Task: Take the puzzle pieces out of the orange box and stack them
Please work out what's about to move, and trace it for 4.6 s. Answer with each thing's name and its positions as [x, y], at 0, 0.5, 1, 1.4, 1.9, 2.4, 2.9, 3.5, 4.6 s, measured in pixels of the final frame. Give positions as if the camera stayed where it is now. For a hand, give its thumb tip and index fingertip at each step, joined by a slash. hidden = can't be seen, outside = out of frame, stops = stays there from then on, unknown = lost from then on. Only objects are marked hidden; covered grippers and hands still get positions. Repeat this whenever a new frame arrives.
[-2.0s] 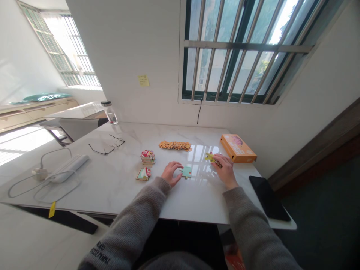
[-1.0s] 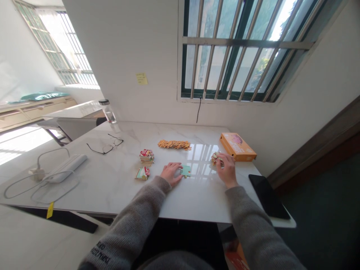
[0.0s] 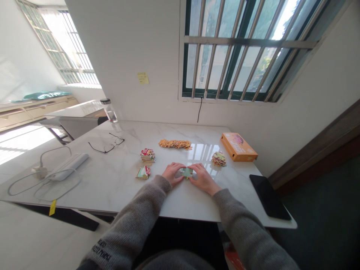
mint green puzzle piece: [187, 173] [190, 176] [190, 173] [188, 172] [188, 172] [172, 177] [146, 150] stops
left hand: [183, 177]/[186, 168] [184, 180]/[188, 175] [187, 180]/[189, 169] [183, 171]/[187, 168] [183, 178]/[187, 171] [166, 182]/[168, 179] [141, 155]/[141, 153] [142, 155]/[141, 153] [186, 175]/[187, 169]
right hand: [190, 177]/[186, 168] [191, 171]/[188, 164] [192, 170]/[191, 168] [191, 173]/[189, 164] [192, 169]/[191, 167] stops

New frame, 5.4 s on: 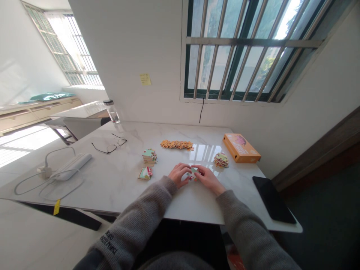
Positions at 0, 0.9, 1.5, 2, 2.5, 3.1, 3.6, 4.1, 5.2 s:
mint, white and red puzzle piece: [190, 175] [193, 174] [192, 175] [159, 173] [146, 173] stops
left hand: [188, 177]/[191, 174] [188, 177]/[192, 173] [187, 180]/[188, 175] [153, 178]/[152, 177] [141, 176]/[138, 176] [136, 175]/[138, 173] [183, 164]/[179, 151] [179, 142]/[173, 138] [179, 145]/[175, 142]
right hand: [194, 173]/[191, 167] [195, 172]/[193, 166] [196, 169]/[195, 165] [197, 169]/[195, 164] [197, 169]/[195, 165] [197, 170]/[194, 166] [202, 168]/[197, 164] [203, 167]/[197, 163] [188, 144]/[188, 141]

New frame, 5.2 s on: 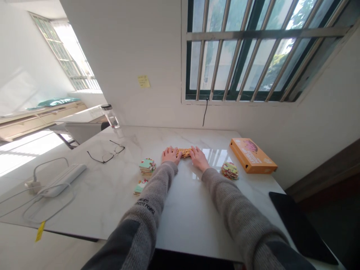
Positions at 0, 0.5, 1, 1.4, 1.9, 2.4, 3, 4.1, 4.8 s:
row of orange-backed puzzle pieces: [184, 153] [188, 158] [194, 168] [195, 171] [195, 168] stops
small stack of blue puzzle pieces: hidden hidden hidden hidden hidden hidden [184, 169] [194, 180] [198, 179]
left hand: [180, 153]/[177, 149] [183, 158]/[182, 152] [190, 169]/[189, 162] [190, 180]/[190, 165] [188, 174]/[190, 164] [188, 172]/[190, 164] [184, 171]/[187, 163] [199, 190]/[193, 165] [198, 187]/[197, 170]
right hand: [191, 152]/[191, 147] [191, 163]/[194, 153] [198, 178]/[201, 162] [199, 175]/[201, 163] [199, 172]/[201, 161] [195, 180]/[190, 172] [197, 177]/[192, 171] [197, 183]/[193, 173] [200, 183]/[196, 169]

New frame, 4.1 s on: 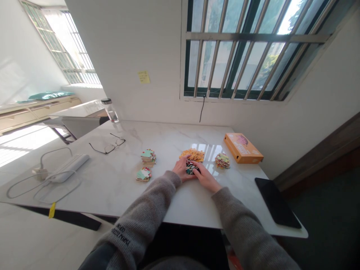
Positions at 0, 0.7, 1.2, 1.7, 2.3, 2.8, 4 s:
small stack of blue puzzle pieces: [191, 167] [195, 167] [193, 169] [191, 170] [194, 172] stops
left hand: [195, 176]/[190, 155] [194, 174]/[193, 160] [195, 176]/[194, 165] [194, 179]/[193, 169] [193, 173]/[193, 164] [195, 172]/[195, 162] [189, 173]/[189, 170]
right hand: [193, 169]/[190, 162] [196, 170]/[193, 158] [197, 169]/[194, 160] [200, 167]/[197, 162] [198, 167]/[196, 163] [197, 164]/[200, 165] [195, 169]/[195, 164]

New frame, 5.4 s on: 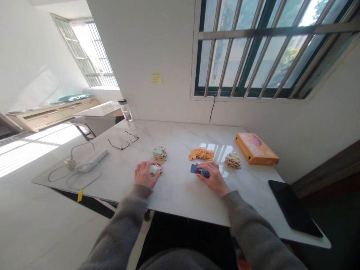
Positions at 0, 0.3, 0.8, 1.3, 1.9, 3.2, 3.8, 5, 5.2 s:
mint, white and red puzzle piece: [155, 170] [155, 169] [153, 166] [139, 164] [155, 169] hidden hidden hidden hidden
navy and white puzzle piece: [195, 169] [193, 169] [194, 168] [194, 167] [192, 168] [153, 168] [157, 169] stops
navy and teal puzzle piece: hidden hidden hidden hidden hidden hidden [207, 173] [195, 176] [196, 173]
left hand: [159, 170]/[157, 165] [155, 173]/[151, 168] [152, 169]/[148, 169] [140, 166]/[136, 168] [156, 171]/[151, 169] [149, 174]/[152, 170] [161, 172]/[164, 171] [194, 169]/[194, 168] [193, 171]/[194, 165]
right hand: [198, 174]/[197, 169] [197, 174]/[196, 168] [198, 173]/[197, 167] [198, 173]/[198, 167] [195, 174]/[195, 169] [206, 168]/[203, 165] [206, 176]/[206, 171] [198, 180]/[197, 174] [199, 178]/[199, 170]

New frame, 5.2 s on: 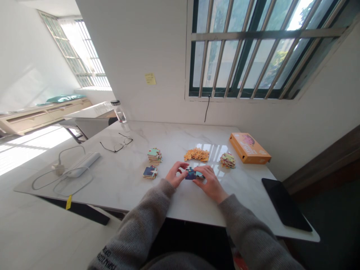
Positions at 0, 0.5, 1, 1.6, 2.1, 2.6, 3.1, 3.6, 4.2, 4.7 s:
navy and teal puzzle piece: [191, 175] [192, 171] [161, 153] [153, 151] stops
turquoise puzzle piece: [199, 174] [200, 171] [200, 171] [199, 171] [199, 170] [199, 171] [196, 175] [195, 174] stops
left hand: [188, 173]/[189, 167] [188, 177]/[190, 171] [158, 159]/[159, 154] [148, 154]/[150, 150] [149, 152]/[151, 147] [186, 172]/[189, 170] [191, 180]/[195, 169] [190, 178]/[194, 171] [189, 168]/[188, 167] [191, 176]/[192, 169]
right hand: [194, 179]/[193, 171] [200, 175]/[198, 167] [204, 171]/[201, 165] [204, 171]/[201, 164] [206, 170]/[203, 165] [200, 175]/[200, 170] [200, 179]/[197, 170] [198, 179]/[197, 170] [196, 180]/[194, 171] [197, 177]/[197, 170]

